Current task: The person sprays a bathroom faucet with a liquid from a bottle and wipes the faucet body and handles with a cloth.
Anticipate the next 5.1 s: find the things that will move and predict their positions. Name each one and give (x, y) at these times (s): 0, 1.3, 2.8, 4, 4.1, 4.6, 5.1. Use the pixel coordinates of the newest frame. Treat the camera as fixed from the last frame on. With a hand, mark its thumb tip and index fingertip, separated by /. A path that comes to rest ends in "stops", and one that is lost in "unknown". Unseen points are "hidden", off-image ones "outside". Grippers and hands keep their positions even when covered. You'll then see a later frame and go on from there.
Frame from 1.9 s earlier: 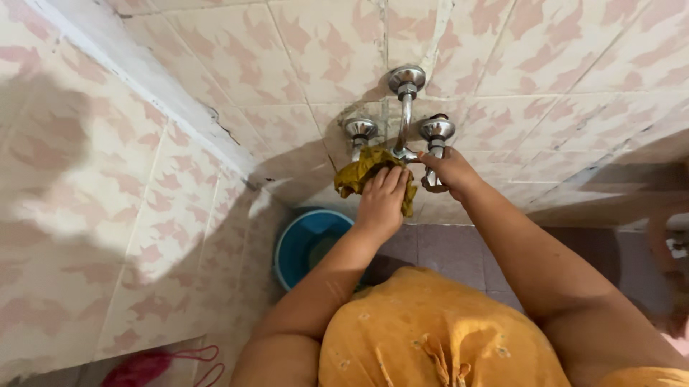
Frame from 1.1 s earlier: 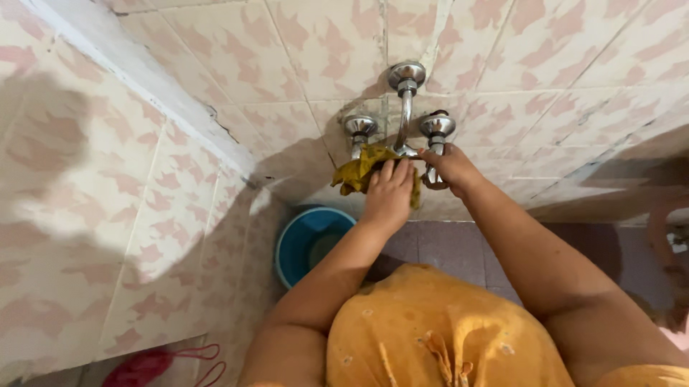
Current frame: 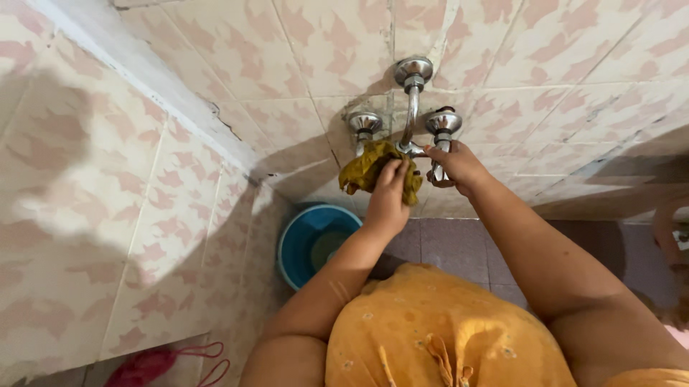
olive-yellow cloth: (374, 166) (367, 179) (408, 196) hidden hidden hidden (425, 192)
left hand: (405, 196)/(407, 162) (375, 219)/(375, 188) (406, 201)/(403, 185) (389, 153)/(398, 154) (392, 157)/(398, 157) (399, 166)/(402, 166) (393, 155)/(397, 155)

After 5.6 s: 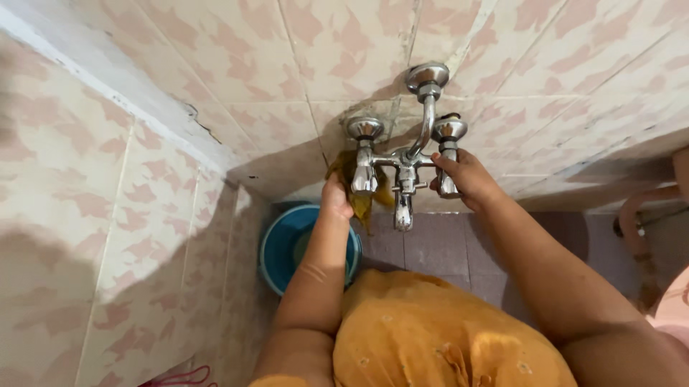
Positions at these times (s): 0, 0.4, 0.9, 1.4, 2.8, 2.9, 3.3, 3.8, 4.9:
olive-yellow cloth: (361, 193) (366, 203) (365, 196) (358, 190) (373, 152) (373, 150) (377, 138) (365, 180) (419, 189)
left hand: (340, 164)/(352, 159) (354, 174)/(367, 172) (350, 171)/(365, 165) (350, 164)/(361, 159) (388, 197)/(391, 167) (385, 196)/(387, 171) (384, 164)/(389, 159) (366, 168)/(372, 163) (354, 149)/(383, 148)
right hand: (435, 155)/(436, 158) (436, 156)/(437, 158) (433, 153)/(435, 157) (436, 153)/(438, 157) (437, 157)/(437, 161) (437, 156)/(435, 160) (438, 153)/(436, 158) (438, 155)/(448, 149) (465, 159)/(451, 170)

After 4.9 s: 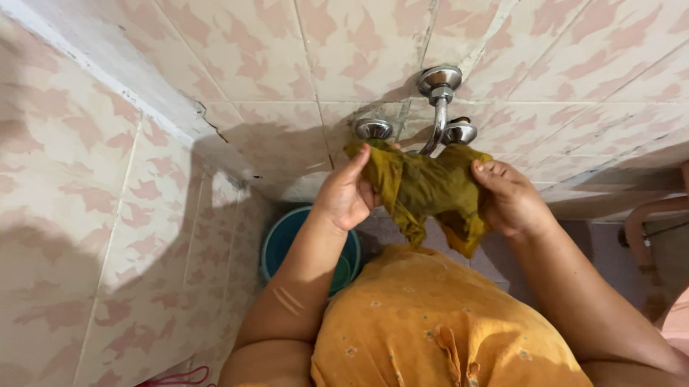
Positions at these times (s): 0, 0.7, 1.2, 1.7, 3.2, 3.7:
olive-yellow cloth: (427, 191) (392, 155) (386, 156) (382, 163) (418, 154) (421, 159)
left hand: (363, 148)/(392, 149) (370, 178)/(365, 161) (366, 188)/(364, 171) (371, 191)/(369, 169) (391, 166)/(399, 163) (390, 168)/(396, 166)
right hand: (475, 162)/(460, 173) (387, 177)/(379, 145) (385, 190)/(391, 168) (388, 183)/(392, 173) (407, 152)/(417, 133) (422, 162)/(426, 134)

